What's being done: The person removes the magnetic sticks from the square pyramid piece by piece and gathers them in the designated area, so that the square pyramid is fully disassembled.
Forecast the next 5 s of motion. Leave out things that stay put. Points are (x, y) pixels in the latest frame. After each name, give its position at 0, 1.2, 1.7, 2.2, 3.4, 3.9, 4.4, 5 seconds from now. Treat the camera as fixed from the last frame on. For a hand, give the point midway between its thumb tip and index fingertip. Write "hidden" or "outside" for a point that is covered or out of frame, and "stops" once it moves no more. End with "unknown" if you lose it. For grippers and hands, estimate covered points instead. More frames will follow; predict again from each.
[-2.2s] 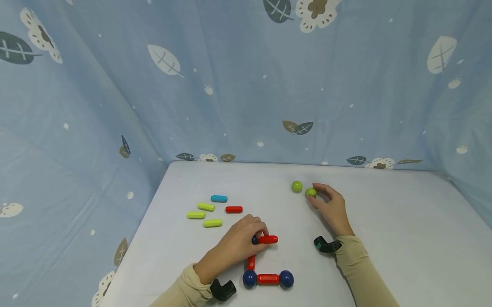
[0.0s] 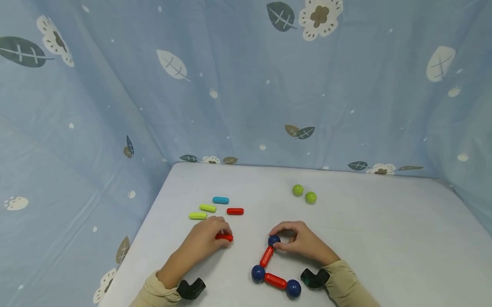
red magnetic stick: (224, 238) (187, 228) stops
dark blue magnetic ball: (274, 241) (274, 241) (273, 242) (273, 241) (278, 236) (285, 225) (324, 203) (323, 203)
left hand: (228, 243) (193, 231) (251, 253) (267, 262) stops
right hand: (271, 243) (271, 244) (270, 245) (270, 245) (274, 241) (284, 226) (324, 202) (322, 203)

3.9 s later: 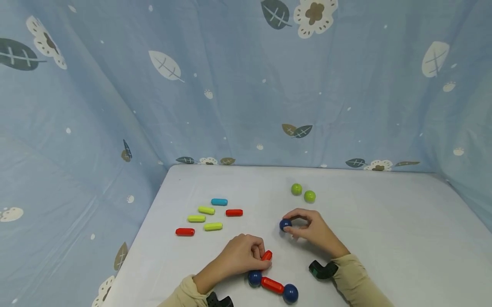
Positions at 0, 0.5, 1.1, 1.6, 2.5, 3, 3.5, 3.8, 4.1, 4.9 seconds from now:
dark blue magnetic ball: (285, 225) (323, 201) stops
red magnetic stick: (266, 257) (266, 255) (266, 254) (266, 253) (258, 239) (259, 243) (256, 246) (236, 238) (233, 236) (230, 237)
dark blue magnetic ball: (254, 278) (254, 278) (254, 278) (254, 278) (270, 234) (274, 240) stops
red magnetic stick: (272, 286) (272, 286) (272, 286) (272, 286) (275, 251) (274, 258) (275, 256) (275, 255) (275, 255) (270, 252)
dark blue magnetic ball: (290, 293) (290, 293) (290, 293) (290, 293) (280, 270) (274, 278) (274, 275) (273, 274) (273, 274) (260, 269)
left hand: (265, 266) (265, 263) (265, 263) (265, 261) (259, 244) (263, 247) (258, 249) (237, 243) (232, 240) (264, 261)
right hand: (284, 226) (323, 201) (322, 201) (325, 199) (284, 225) (273, 242) stops

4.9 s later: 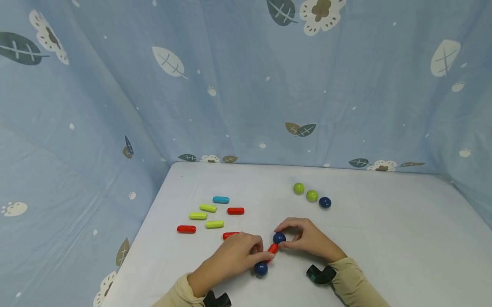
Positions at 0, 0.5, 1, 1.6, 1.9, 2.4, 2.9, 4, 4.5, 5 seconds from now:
dark blue magnetic ball: (279, 239) (278, 240) (279, 240) (287, 224) (304, 210) (310, 208) stops
dark blue magnetic ball: (261, 269) (257, 269) (256, 269) (253, 272) (253, 272) (253, 272) (253, 272) (278, 249) stops
right hand: (276, 241) (276, 243) (276, 244) (286, 227) (302, 214) (308, 210) (309, 209) (275, 249) stops

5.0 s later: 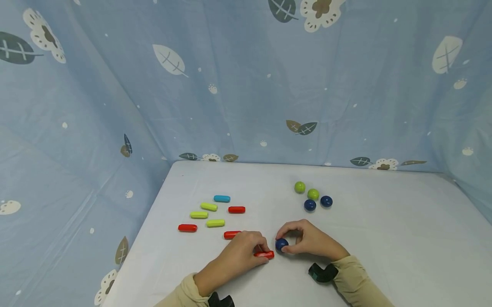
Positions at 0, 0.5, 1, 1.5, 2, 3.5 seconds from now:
red magnetic stick: (264, 255) (255, 247) (202, 239) (200, 242) stops
dark blue magnetic ball: (281, 246) (282, 244) (281, 244) (280, 244) (315, 207) (336, 196)
left hand: (268, 260) (258, 252) (206, 246) (207, 246) (265, 293) (265, 285)
right hand: (278, 247) (278, 246) (278, 245) (278, 245) (315, 207) (338, 196)

